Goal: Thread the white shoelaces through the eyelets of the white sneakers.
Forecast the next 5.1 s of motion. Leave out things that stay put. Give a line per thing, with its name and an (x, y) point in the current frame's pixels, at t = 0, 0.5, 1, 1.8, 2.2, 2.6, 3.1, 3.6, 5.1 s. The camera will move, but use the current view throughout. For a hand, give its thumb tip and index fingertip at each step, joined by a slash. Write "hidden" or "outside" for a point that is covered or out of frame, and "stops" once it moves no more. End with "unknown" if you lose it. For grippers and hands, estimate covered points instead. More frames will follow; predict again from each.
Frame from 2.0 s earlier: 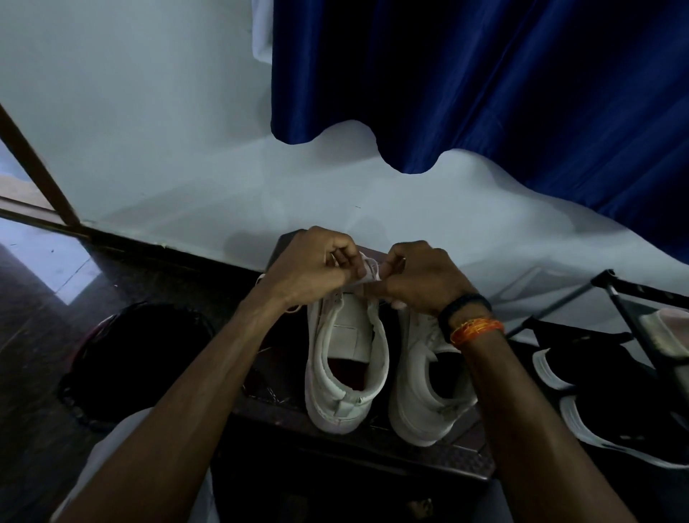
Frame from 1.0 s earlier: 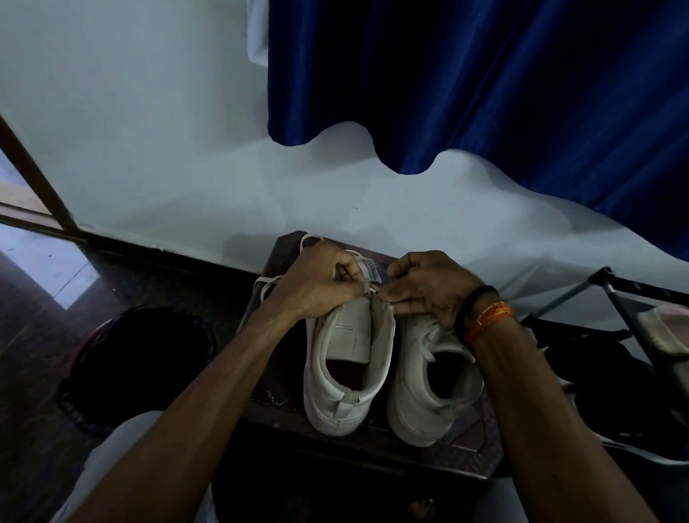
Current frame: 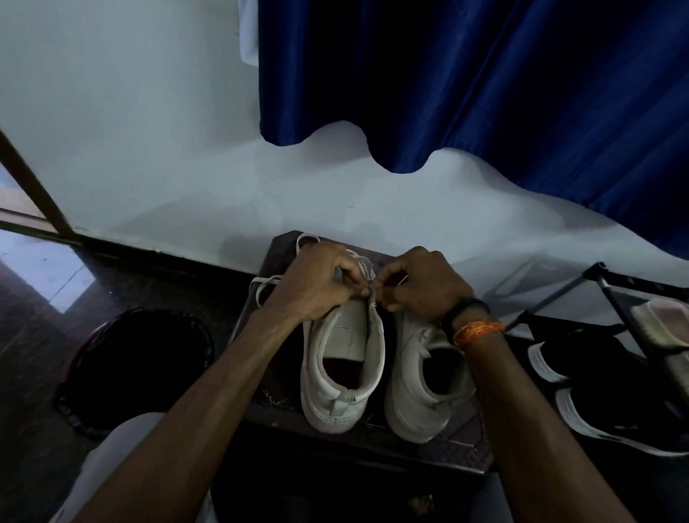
white shoelace: (367, 278) (384, 276) (402, 288) (373, 287) (355, 289) (333, 280) (370, 289) (371, 290) (415, 147)
left hand: (369, 295)/(368, 286) (368, 298)/(363, 269) (367, 298)/(346, 253) (311, 288)/(312, 283) (276, 253)/(295, 243) (300, 298)/(294, 288) (297, 268)/(306, 270) (267, 204)/(271, 194) outside
right hand: (384, 295)/(376, 289) (411, 263)/(404, 260) (508, 242)/(508, 225) (451, 244)/(445, 254) (493, 254)/(488, 247) (382, 296)/(369, 283) (489, 242)/(478, 237) (533, 213)/(520, 213) (510, 42)/(484, 51)

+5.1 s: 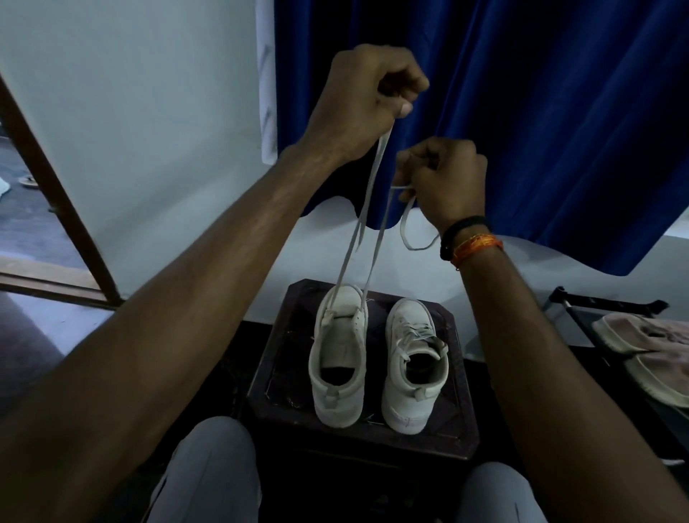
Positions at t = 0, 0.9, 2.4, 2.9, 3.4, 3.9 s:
white shoelace: (371, 216) (385, 210) (375, 238) (400, 244) (400, 257) (415, 242)
left hand: (405, 103)/(417, 87) (379, 144)/(410, 114) (386, 152)/(398, 146) (406, 202)/(410, 199) (405, 196)/(407, 205) (410, 173)/(407, 176)
right hand: (415, 158)/(402, 163) (411, 151)/(410, 166) (376, 192)/(367, 220) (448, 161)/(380, 185) (427, 161)/(368, 190) (413, 166)/(405, 171)

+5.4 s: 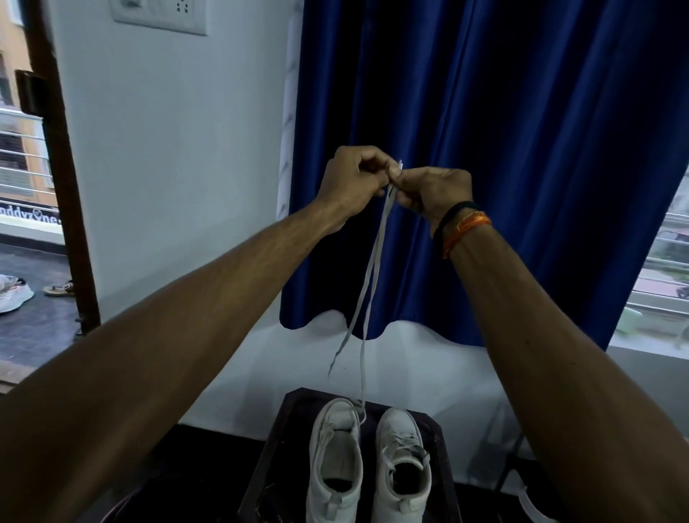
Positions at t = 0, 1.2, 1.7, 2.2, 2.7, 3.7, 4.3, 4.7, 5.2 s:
white shoelace: (372, 275) (382, 243) (384, 240) (379, 236) (378, 237) (384, 311) (386, 282) (412, 325) (371, 410)
left hand: (389, 174)/(394, 172) (408, 87)/(418, 76) (412, 51)/(418, 43) (410, 42)/(405, 37) (410, 46)/(403, 40) (391, 278)/(389, 271) (398, 212)/(402, 230) (327, 246)/(330, 246) (339, 380)/(340, 380)
right hand: (391, 175)/(396, 180) (422, 76)/(426, 76) (419, 42)/(427, 49) (416, 33)/(422, 41) (414, 31)/(415, 43) (421, 221)/(417, 228) (421, 167)/(416, 174) (438, 205)/(433, 213) (364, 367)/(354, 366)

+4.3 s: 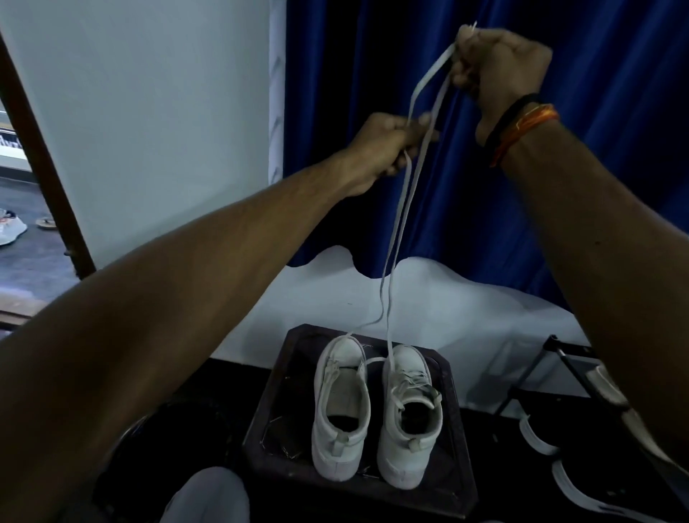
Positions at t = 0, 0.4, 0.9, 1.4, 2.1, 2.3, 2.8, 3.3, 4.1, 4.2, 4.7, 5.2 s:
white shoelace: (403, 210) (430, 262) (379, 350) (336, 338) (329, 351) (327, 350) (328, 348) (324, 349) (326, 349) (326, 349) (319, 348) (294, 342)
left hand: (424, 116)/(427, 143) (331, 167)/(334, 167) (345, 320)/(346, 319) (349, 367)/(336, 370) (324, 371)/(326, 363) (320, 375)/(324, 369) (315, 376)/(324, 369) (316, 373)/(320, 367) (315, 372)/(323, 367) (320, 369)/(324, 368) (307, 341)/(309, 343) (227, 300)/(228, 291)
right hand: (463, 44)/(454, 57) (477, 107)/(469, 118) (373, 307)/(362, 306) (351, 357)/(349, 360) (340, 357)/(339, 362) (340, 357)/(337, 363) (351, 358)/(342, 357) (333, 366)/(327, 367) (338, 364)/(332, 362) (340, 363)/(333, 359) (351, 365)/(346, 349) (347, 391)/(330, 376)

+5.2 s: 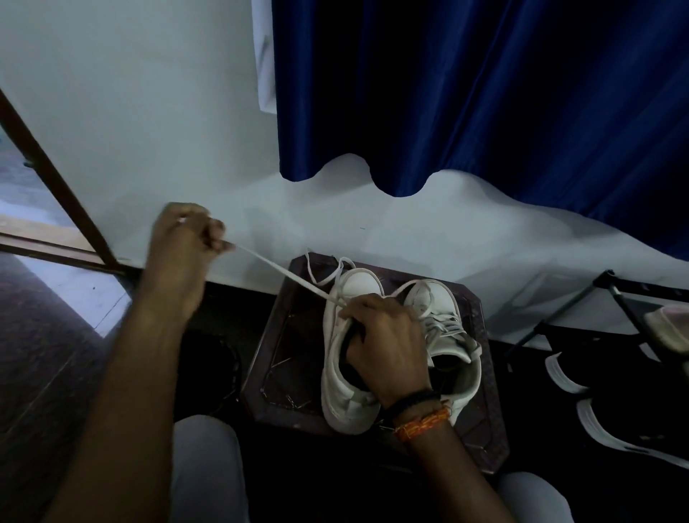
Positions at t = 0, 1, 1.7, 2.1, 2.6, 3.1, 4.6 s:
white shoelace: (296, 278) (296, 283) (323, 294) (311, 294) (325, 308) (341, 268) (327, 275)
left hand: (205, 224)/(203, 213) (255, 272)/(260, 273) (342, 313)/(339, 310) (283, 287)/(277, 296) (318, 313)/(316, 308) (351, 276)/(326, 281) (265, 190)/(270, 178)
right hand: (363, 337)/(342, 319) (352, 308)/(348, 314) (346, 309)/(357, 310) (347, 314)/(360, 314) (375, 304)/(376, 286) (374, 313)/(388, 319) (436, 268)/(424, 267)

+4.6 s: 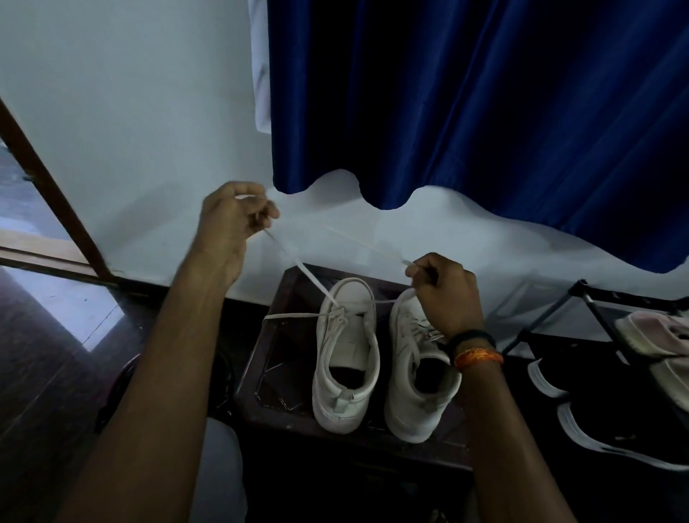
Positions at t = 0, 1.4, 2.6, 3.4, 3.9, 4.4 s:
white shoelace: (318, 284) (360, 291) (282, 305) (287, 308) (289, 306) (293, 308)
left hand: (261, 205)/(266, 194) (370, 286)/(378, 277) (360, 316)/(363, 313) (365, 320)/(373, 317) (357, 318)/(371, 313) (356, 323)/(369, 305)
right hand: (419, 277)/(408, 276) (374, 283)/(366, 284) (388, 322)/(387, 327) (383, 325)/(384, 323) (388, 325)/(381, 325) (402, 304)/(395, 311)

